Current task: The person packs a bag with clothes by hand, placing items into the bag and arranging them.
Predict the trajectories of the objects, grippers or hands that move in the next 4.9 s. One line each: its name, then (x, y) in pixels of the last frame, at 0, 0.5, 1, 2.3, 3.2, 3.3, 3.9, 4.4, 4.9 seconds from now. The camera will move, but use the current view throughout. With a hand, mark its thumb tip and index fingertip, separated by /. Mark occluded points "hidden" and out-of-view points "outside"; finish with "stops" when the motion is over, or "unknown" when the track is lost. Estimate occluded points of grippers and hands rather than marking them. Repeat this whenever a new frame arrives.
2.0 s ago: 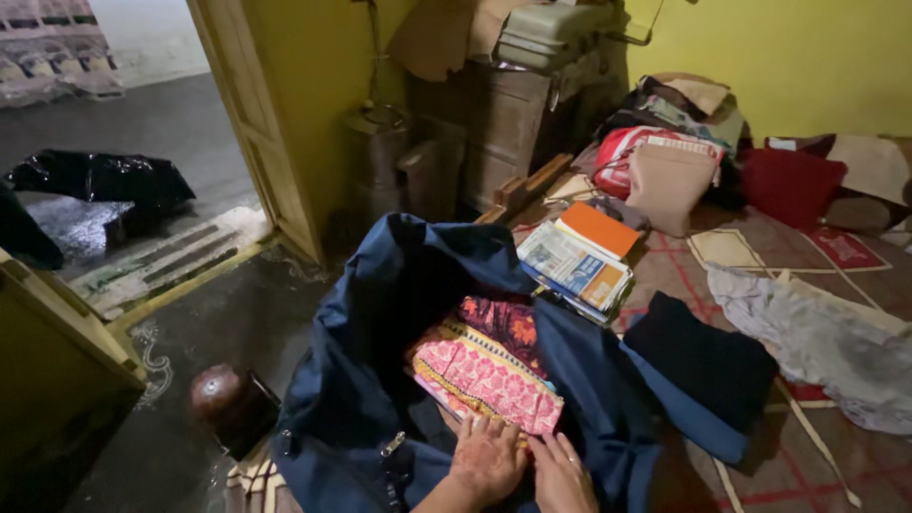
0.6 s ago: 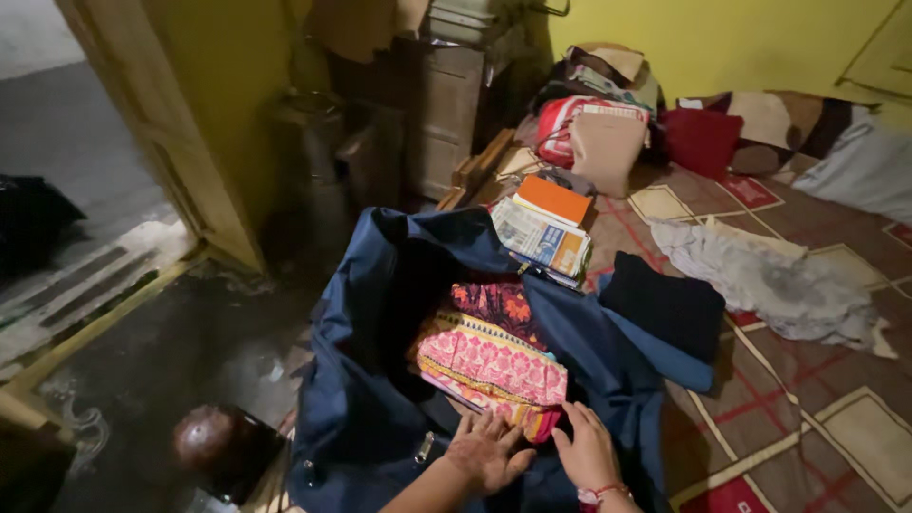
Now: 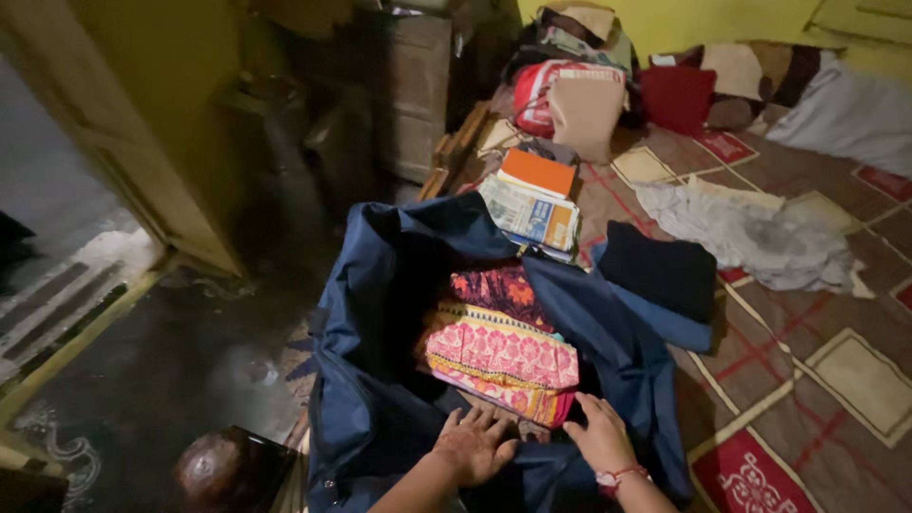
pink and cream floral cloth with yellow border: (499, 362) (499, 362) (499, 362) (499, 362) (501, 347) (502, 346) (507, 348) (498, 330) (515, 326)
left hand: (516, 448)/(507, 419) (525, 453)/(511, 418) (518, 457)/(510, 428) (472, 412)/(481, 372) (483, 372)/(487, 342) (471, 385)/(484, 342) (487, 365)/(502, 358) (477, 362)/(487, 352) (492, 324)/(496, 317)
right hand: (566, 423)/(579, 392) (567, 431)/(568, 388) (561, 436)/(562, 402) (514, 397)/(513, 378) (517, 391)/(511, 366) (518, 391)/(512, 364) (540, 317)/(537, 315) (526, 342)/(532, 317) (537, 344)/(535, 332)

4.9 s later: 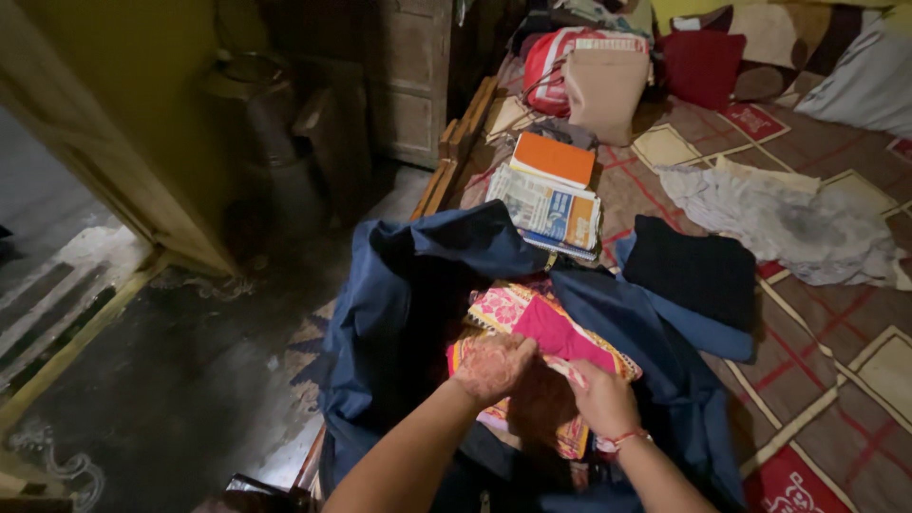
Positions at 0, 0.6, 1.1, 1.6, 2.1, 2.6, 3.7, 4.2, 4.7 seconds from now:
pink and cream floral cloth with yellow border: (549, 359) (554, 367) (556, 383) (554, 370) (541, 358) (534, 369) (573, 354) (653, 284) (783, 328)
left hand: (523, 362)/(527, 352) (511, 376)/(510, 363) (520, 366)/(510, 353) (502, 403)/(507, 373) (521, 306)/(517, 293) (529, 331)/(535, 315) (547, 299)/(544, 282) (594, 238)/(604, 207) (783, 271)/(802, 235)
right hand: (574, 379)/(571, 364) (583, 402)/(588, 382) (613, 401)/(611, 369) (586, 417)/(595, 409) (591, 337)/(594, 324) (579, 354)/(576, 337) (636, 349)/(638, 327) (802, 273)/(802, 223) outside

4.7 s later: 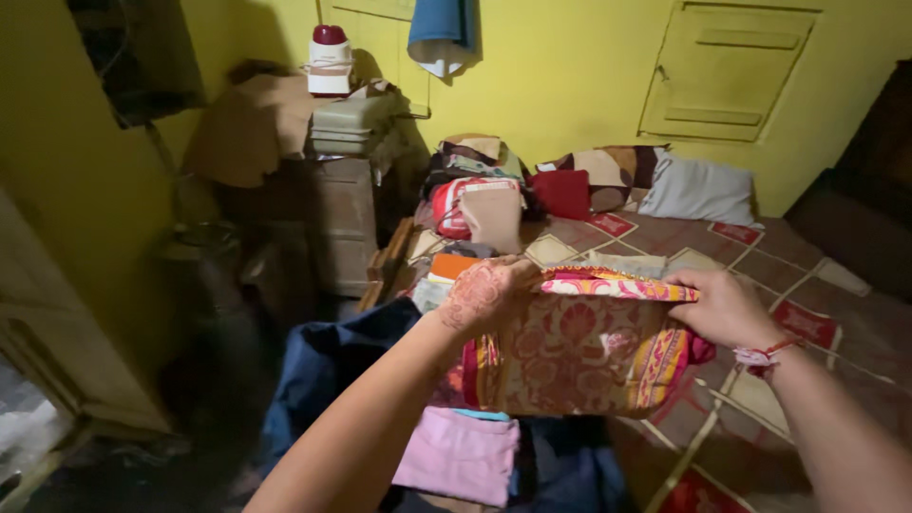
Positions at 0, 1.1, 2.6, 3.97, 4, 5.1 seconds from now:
pink and cream floral cloth with yellow border: (584, 342) (759, 414) (748, 413) (688, 381) (691, 381) (684, 379)
left hand: (534, 294)/(538, 274) (721, 362)/(727, 345) (718, 371)/(711, 364) (690, 418)/(695, 408) (690, 419)/(695, 407) (717, 435)/(712, 404)
right hand: (673, 314)/(666, 284) (872, 394)/(864, 370) (796, 384)/(795, 381) (733, 422)/(729, 422) (735, 423)/(730, 423) (753, 412)/(743, 402)

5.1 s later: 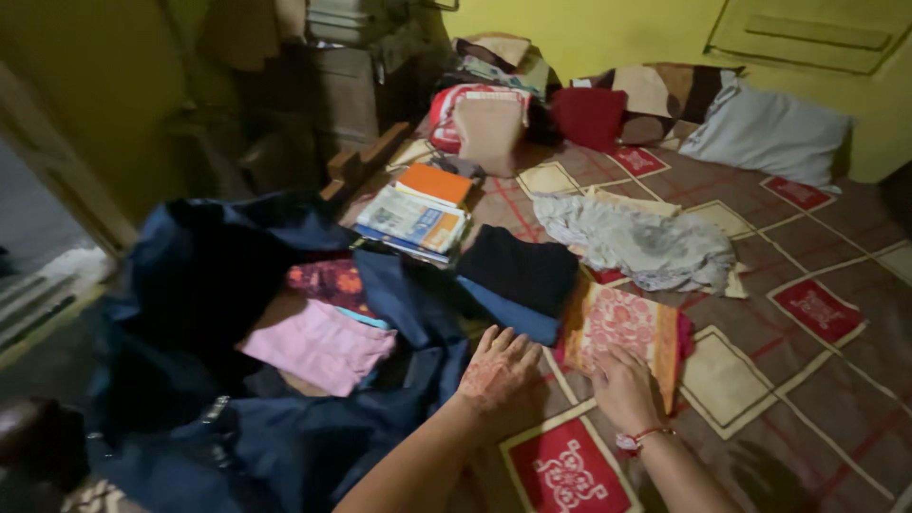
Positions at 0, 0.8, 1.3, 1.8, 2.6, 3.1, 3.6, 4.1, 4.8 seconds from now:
dark maroon and orange patterned cloth: (328, 281) (328, 281) (328, 281) (328, 281) (336, 274) (305, 277) (281, 302) (265, 302) (259, 322)
left hand: (528, 376)/(538, 347) (298, 375)/(311, 355) (273, 354)/(280, 334) (284, 325)/(293, 301) (299, 318)/(306, 295) (284, 263)/(289, 271) (280, 299)/(293, 286) (246, 297)/(236, 252) (256, 275)/(261, 267)
right hand: (598, 368)/(596, 356) (373, 353)/(377, 340) (353, 326)/(352, 313) (344, 303)/(346, 287) (346, 286)/(346, 277) (336, 303)/(326, 281) (334, 307)/(336, 268) (321, 288)/(323, 279) (351, 281)/(339, 264)

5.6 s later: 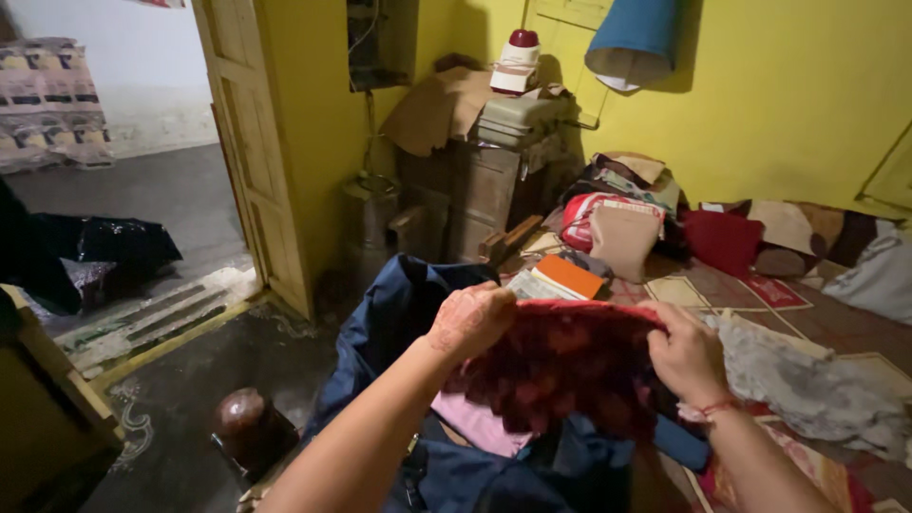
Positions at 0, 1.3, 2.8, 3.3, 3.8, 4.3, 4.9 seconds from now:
dark maroon and orange patterned cloth: (563, 363) (761, 494) (885, 436) (791, 492) (797, 480) (793, 497) (793, 497)
left hand: (509, 316)/(506, 316) (689, 387)/(721, 380) (826, 393)/(841, 387) (739, 501)/(738, 495) (779, 506)/(785, 491) outside/(871, 500) outside/(785, 488)
right hand: (653, 330)/(639, 307) outside outside outside outside outside outside/(857, 510)

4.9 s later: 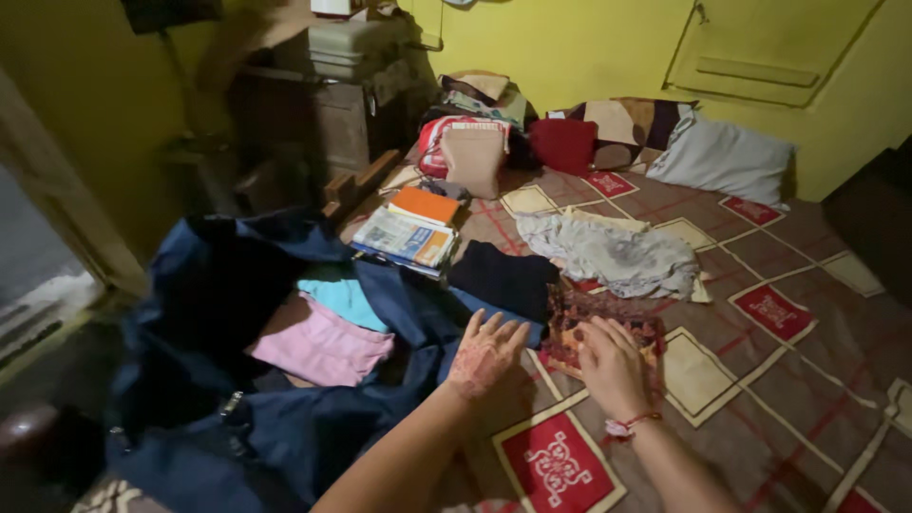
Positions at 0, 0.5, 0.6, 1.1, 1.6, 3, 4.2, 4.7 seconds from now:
left hand: (523, 364)/(527, 323) (329, 391)/(340, 361) (310, 397)/(321, 370) (263, 397)/(266, 385) (276, 389)/(286, 372) (259, 412)/(264, 393) (246, 439)/(262, 396) (234, 440)/(257, 395)
right hand: (584, 344)/(584, 325) (412, 370)/(412, 350) (391, 374)/(392, 354) (344, 355)/(346, 338) (354, 366)/(355, 352) (336, 391)/(340, 382) (332, 395)/(336, 390) (325, 395)/(328, 390)

